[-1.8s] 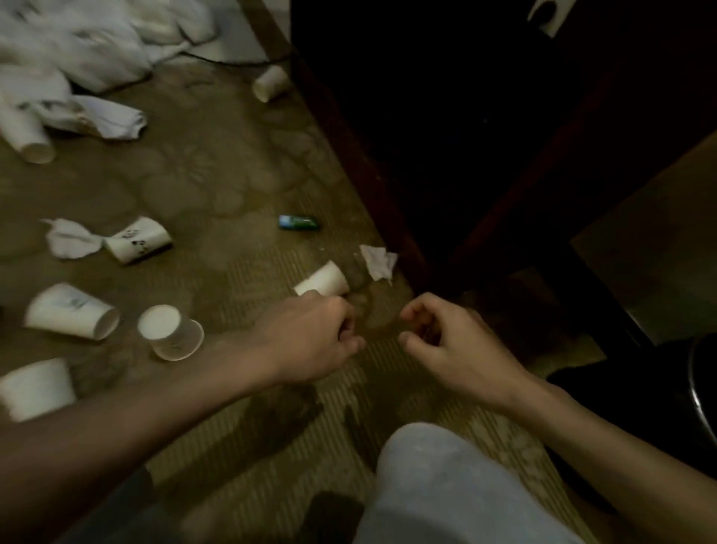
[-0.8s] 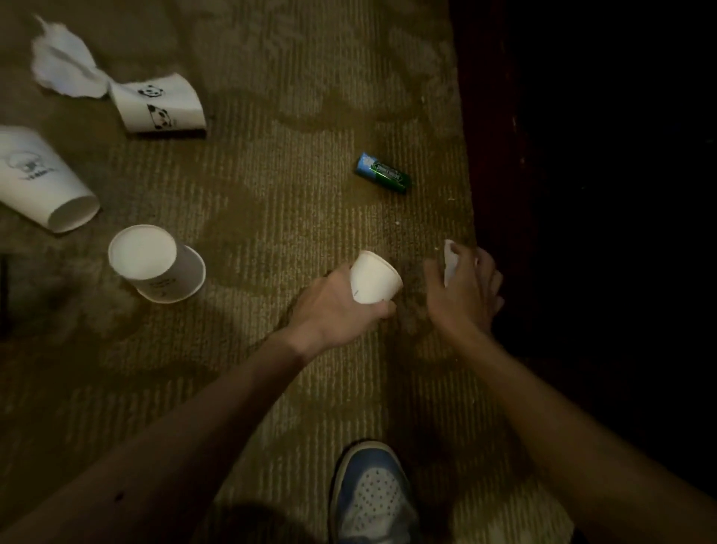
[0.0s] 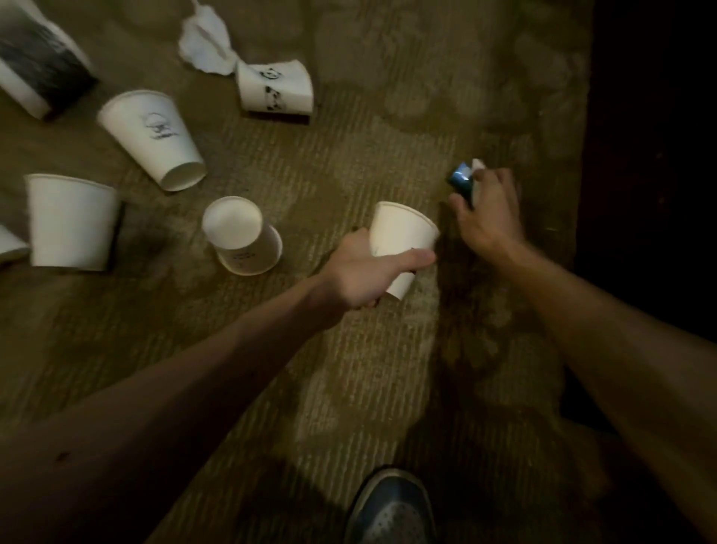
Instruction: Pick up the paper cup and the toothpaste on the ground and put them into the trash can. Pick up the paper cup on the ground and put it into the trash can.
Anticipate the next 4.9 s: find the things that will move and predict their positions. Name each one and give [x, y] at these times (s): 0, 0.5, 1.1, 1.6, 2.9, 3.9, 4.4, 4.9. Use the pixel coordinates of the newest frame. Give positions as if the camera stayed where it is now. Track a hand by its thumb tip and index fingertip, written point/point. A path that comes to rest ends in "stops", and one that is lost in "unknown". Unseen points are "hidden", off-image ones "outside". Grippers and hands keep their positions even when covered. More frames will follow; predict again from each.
white paper cup: [400, 241] [344, 245] outside [20, 313] hidden outside hidden hidden
small crumpled tissue: [477, 170] [411, 195] hidden hidden hidden outside hidden hidden
blue-green toothpaste tube: [463, 181] [396, 204] [213, 185] [222, 220] hidden hidden hidden hidden
smiley paper cup: [242, 234] [242, 234] [242, 234] [229, 252] outside hidden hidden hidden
left hand: [432, 254]/[403, 256] [378, 278]/[344, 259] outside/[38, 304] [63, 340]/[107, 306] unknown
right hand: [457, 193]/[478, 166] [381, 230]/[408, 199] [165, 215]/[210, 193] [206, 253]/[216, 220] unknown

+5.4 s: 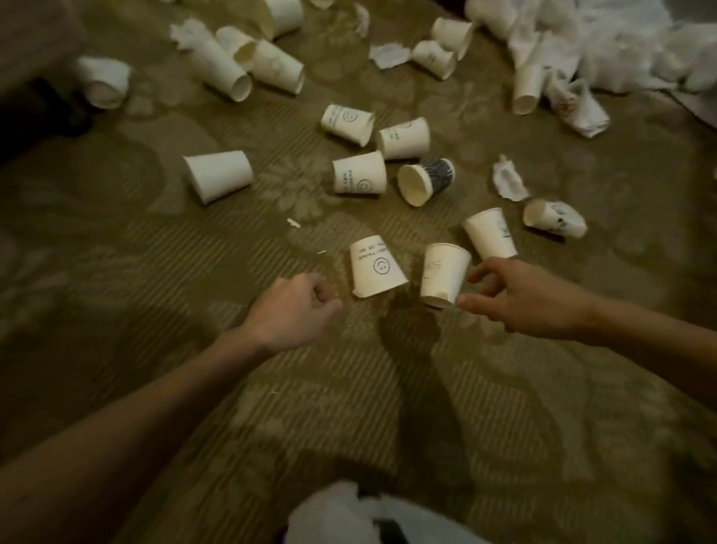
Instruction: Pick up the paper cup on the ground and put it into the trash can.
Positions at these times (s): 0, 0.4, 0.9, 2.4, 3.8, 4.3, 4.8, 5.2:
flattened smiley paper cup: [376, 267] [376, 267] [380, 282] [282, 283] hidden hidden hidden hidden
white paper cup with small print: [444, 275] [438, 270] [443, 266] [312, 233] hidden hidden hidden hidden
smiley paper cup: [360, 174] [360, 174] [360, 174] [345, 199] hidden hidden hidden hidden
left hand: [344, 304]/[329, 306] [370, 240]/[344, 220] [404, 261]/[389, 259] [292, 212]/[295, 235] unknown
right hand: [451, 298]/[458, 279] [431, 262]/[453, 245] [428, 264]/[453, 236] [353, 194]/[348, 212] unknown

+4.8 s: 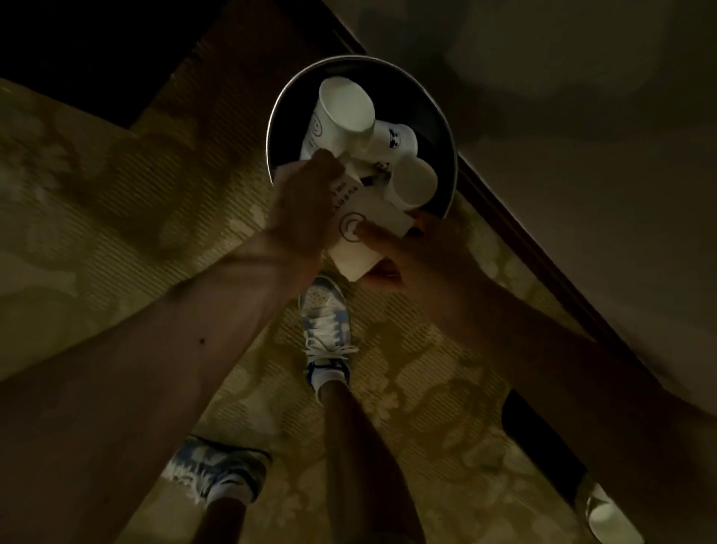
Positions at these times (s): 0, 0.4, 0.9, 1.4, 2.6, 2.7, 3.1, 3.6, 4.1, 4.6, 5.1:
flattened smiley paper cup: [364, 227] [355, 205] [341, 252] hidden hidden hidden hidden hidden hidden hidden hidden
left hand: [339, 166]/[347, 173] [330, 184]/[320, 178] [229, 274]/[192, 298] unknown
right hand: [357, 229]/[371, 212] [371, 206]/[376, 183] [313, 323]/[328, 305] unknown

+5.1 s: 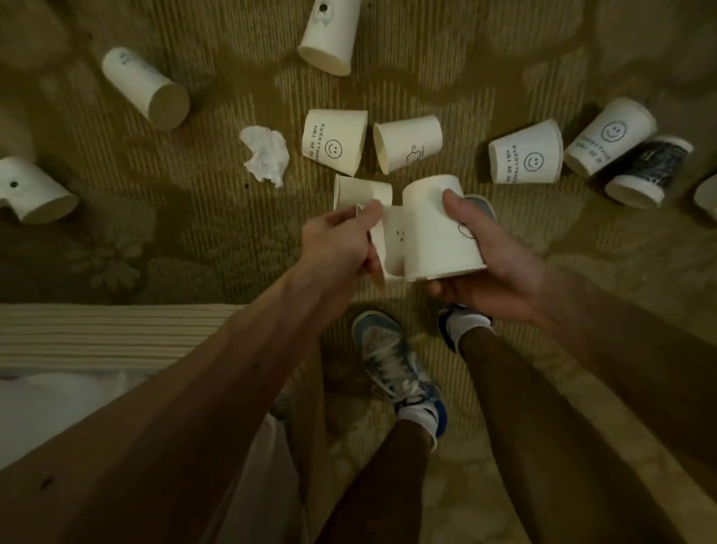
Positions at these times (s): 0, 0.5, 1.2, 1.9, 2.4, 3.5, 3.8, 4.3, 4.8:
white paper cup with cartoon logo: [441, 228] [473, 200] outside hidden hidden hidden hidden hidden outside
crushed paper cup with doodle: [389, 241] [429, 219] [658, 82] hidden hidden hidden hidden hidden outside
small paper cup with doodle: [363, 192] [362, 198] [465, 130] hidden hidden hidden hidden hidden outside
left hand: [375, 213]/[369, 217] [347, 178]/[320, 176] [521, 43]/[502, 35] unknown
right hand: [442, 201]/[406, 217] [472, 170]/[447, 188] outside unknown

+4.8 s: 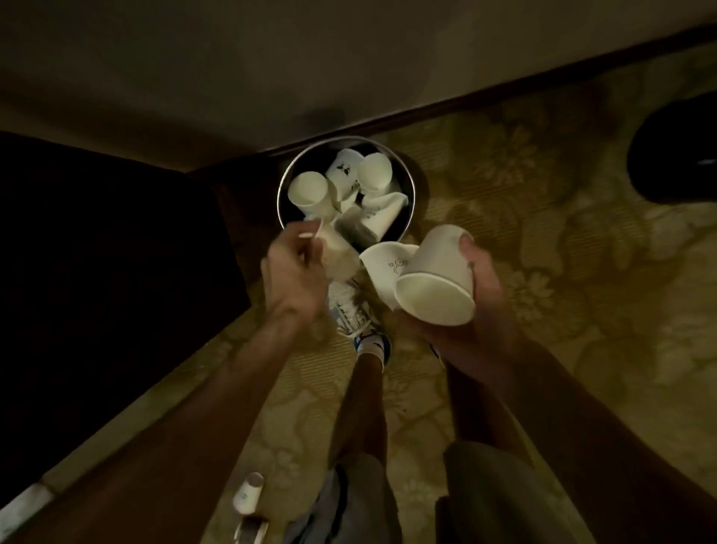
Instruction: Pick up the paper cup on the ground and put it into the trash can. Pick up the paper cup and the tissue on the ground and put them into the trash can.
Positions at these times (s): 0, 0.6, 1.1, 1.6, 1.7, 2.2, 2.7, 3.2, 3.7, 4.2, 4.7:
white paper cup with cartoon logo: [438, 276] [400, 254] [391, 215] [374, 247] [357, 244] [312, 233] [307, 233] hidden hidden hidden hidden
crushed paper cup with doodle: [388, 269] [367, 255] [340, 199] [345, 192] [345, 192] [345, 192] [345, 192] hidden hidden hidden hidden
left hand: [313, 240]/[316, 222] [360, 248]/[353, 248] [338, 195]/[326, 189] [369, 245]/[360, 227] [364, 249]/[348, 227] [297, 207]/[290, 216] [288, 221]/[277, 220] unknown
right hand: [426, 265]/[450, 245] [412, 223]/[389, 230] [400, 186]/[367, 203] [380, 216]/[381, 236] [363, 222]/[371, 234] [320, 226]/[320, 223] [333, 248]/[337, 248] unknown

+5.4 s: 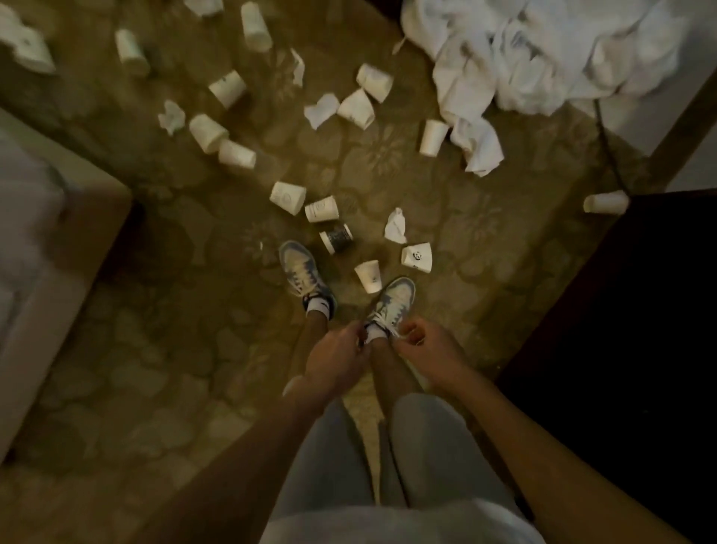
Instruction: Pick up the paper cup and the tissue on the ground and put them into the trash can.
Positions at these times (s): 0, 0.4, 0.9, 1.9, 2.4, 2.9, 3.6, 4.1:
paper cup with cartoon face: [369, 276] [369, 276] [369, 276] [374, 287] [369, 280] [352, 286] [342, 251] [358, 255]
panda paper cup: [417, 257] [417, 257] [417, 257] [411, 262] [386, 253] [367, 260] [372, 218] [425, 233]
left hand: [372, 341]/[366, 338] [363, 301]/[354, 293] [372, 270]/[358, 270] [390, 273]/[386, 266] [384, 251]/[379, 264] [364, 255]/[361, 269] [365, 210]/[364, 228] [430, 215]/[427, 214]
right hand: [392, 340]/[395, 333] [389, 303]/[389, 297] [373, 286]/[380, 271] [411, 260]/[415, 261] [390, 245]/[389, 246] [392, 223]/[401, 226] [366, 217]/[370, 220] [433, 224]/[408, 229]

